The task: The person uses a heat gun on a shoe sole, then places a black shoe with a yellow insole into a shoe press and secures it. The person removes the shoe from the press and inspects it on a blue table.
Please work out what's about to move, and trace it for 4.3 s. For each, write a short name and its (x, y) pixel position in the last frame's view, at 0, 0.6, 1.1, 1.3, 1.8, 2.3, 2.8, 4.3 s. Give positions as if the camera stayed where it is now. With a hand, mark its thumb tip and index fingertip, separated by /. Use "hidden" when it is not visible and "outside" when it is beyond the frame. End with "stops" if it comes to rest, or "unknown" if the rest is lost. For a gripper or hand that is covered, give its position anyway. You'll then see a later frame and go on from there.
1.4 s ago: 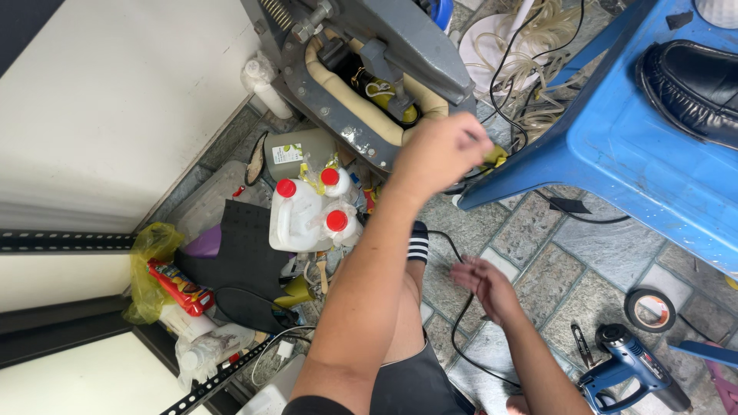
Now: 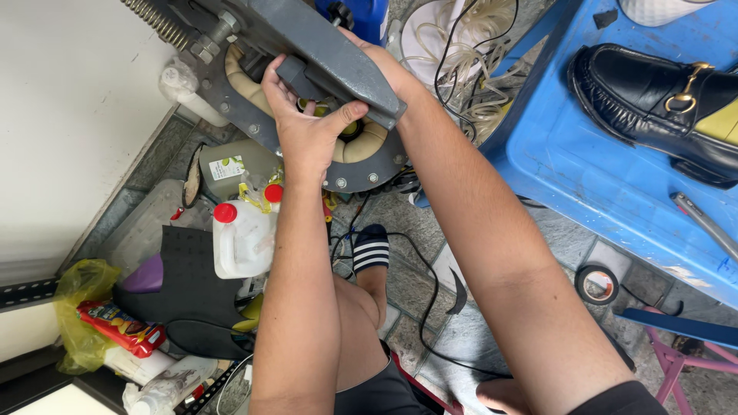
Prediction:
grey shoe press clamp block: (300, 76) (300, 73) (296, 77) (300, 79) (301, 81) (372, 109) stops
left hand: (365, 107)/(285, 58) (361, 100)/(281, 54) (358, 101)/(280, 60) (357, 100)/(283, 61) (346, 91)/(287, 60) (343, 73)/(348, 99) (329, 109)/(323, 111) (331, 137)/(322, 129)
right hand: (335, 52)/(322, 30) (336, 36)/(320, 25) (343, 44)/(325, 42) (340, 45)/(324, 50) (342, 38)/(326, 48) (406, 48)/(371, 54) (421, 120)/(419, 112) (359, 82)/(350, 53)

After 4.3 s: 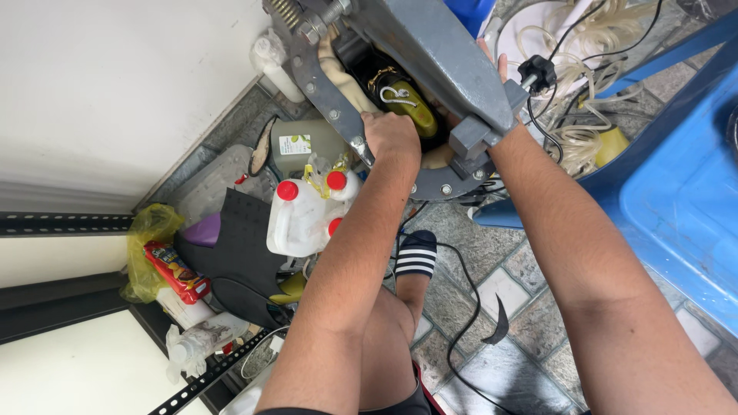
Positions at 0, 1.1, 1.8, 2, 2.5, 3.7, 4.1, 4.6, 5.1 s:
black loafer with yellow last: (400, 99) (400, 99) (400, 99) (400, 99) (400, 99) (383, 93) (383, 102) (418, 176) outside
left hand: (402, 147)/(394, 136) (396, 167)/(382, 128) (397, 157)/(385, 125) (398, 157)/(387, 122) (360, 67)/(359, 56) (345, 63)/(349, 61) (345, 66)/(350, 64) (386, 105)/(389, 124) (447, 277)/(500, 277)
right hand: (444, 93)/(441, 60) (439, 120)/(441, 89) (452, 96)/(446, 79) (490, 95)/(481, 86) (408, 146)/(439, 115) (393, 109)/(417, 92) (391, 108)/(427, 90) (427, 196)/(461, 165) outside/(599, 399)

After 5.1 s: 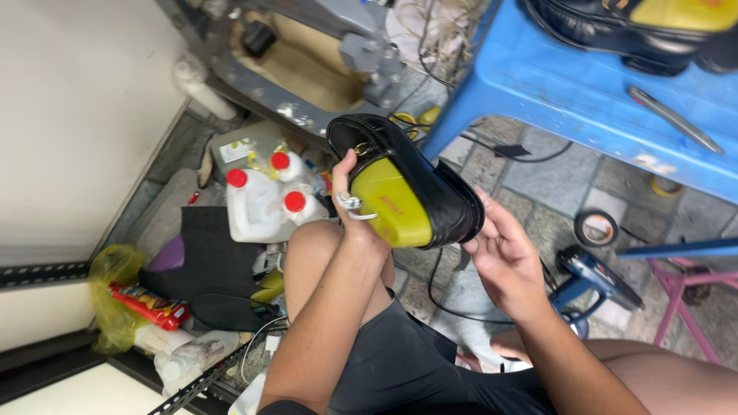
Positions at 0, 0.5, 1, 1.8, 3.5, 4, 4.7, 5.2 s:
black loafer with yellow last: (400, 184) (539, 210) (554, 212) outside hidden hidden hidden hidden
blue heat gun: (590, 279) (590, 279) (590, 279) (590, 279) (531, 217) (399, 175) (380, 200) (365, 219)
small black thread snips: (546, 267) (546, 267) (546, 267) (546, 267) (546, 267) (546, 267) (546, 267) (526, 275)
left hand: (350, 155)/(392, 145) (444, 160)/(507, 155) (464, 165)/(518, 164) (631, 185)/(629, 168) (508, 222)/(483, 219) (354, 180)/(353, 162) (277, 245)/(262, 225) (293, 235)/(269, 216)
right hand: (480, 257)/(477, 192) (597, 252)/(586, 239) (609, 247)/(568, 224) outside unknown

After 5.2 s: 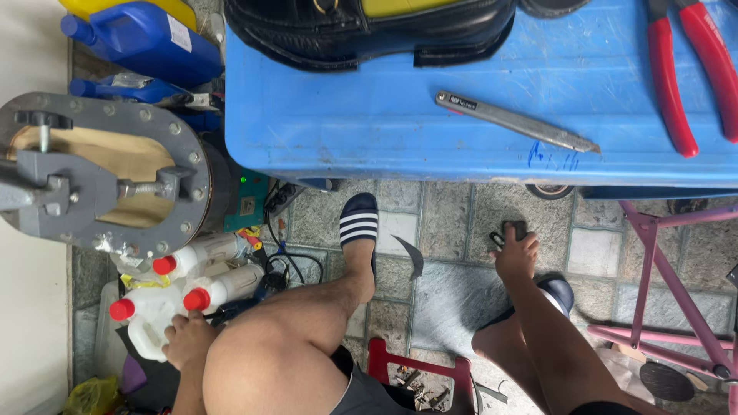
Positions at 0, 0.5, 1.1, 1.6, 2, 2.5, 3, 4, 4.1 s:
blue plastic table: (484, 98) (484, 98) (484, 98) (484, 98) outside (577, 33) (539, 122) (538, 210) (540, 207)
small black thread snips: (498, 241) (511, 235) outside outside outside outside outside outside outside
left hand: (229, 323)/(195, 316) (245, 306)/(218, 298) (250, 90)/(254, 78) (264, 58)/(280, 52) (256, 84)/(278, 75) (241, 156)/(261, 134) (219, 236)/(237, 203) (222, 320)/(240, 278) (226, 317)/(246, 277)
right hand: (491, 251)/(508, 225) (510, 242)/(521, 230) outside outside outside outside outside outside outside

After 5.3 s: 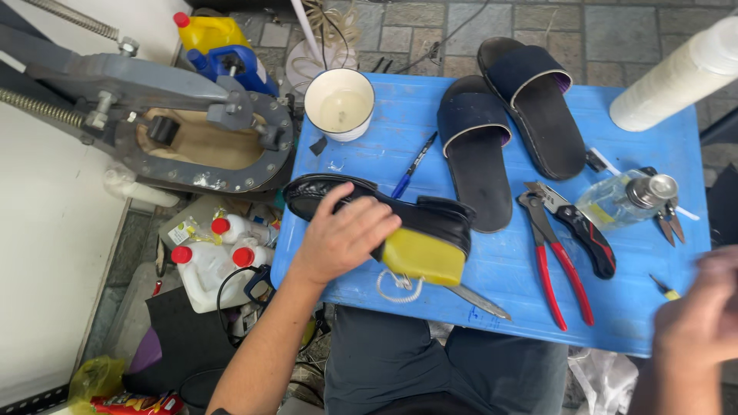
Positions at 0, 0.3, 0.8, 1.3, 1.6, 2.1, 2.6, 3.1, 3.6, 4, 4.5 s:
black loafer with yellow last: (386, 228) (408, 226) (454, 176) (441, 177) (431, 194) (435, 207) (446, 228) (451, 236) (446, 237) (440, 223) (419, 239)
left hand: (383, 237)/(395, 218) (413, 231)/(429, 238) (447, 175)/(425, 123) (436, 191)/(412, 131) (424, 186)/(394, 136) (431, 190)/(410, 141) (442, 194)/(436, 162) (441, 189)/(442, 178) (430, 185)/(453, 178) (432, 176)/(444, 156) (407, 277)/(473, 182)

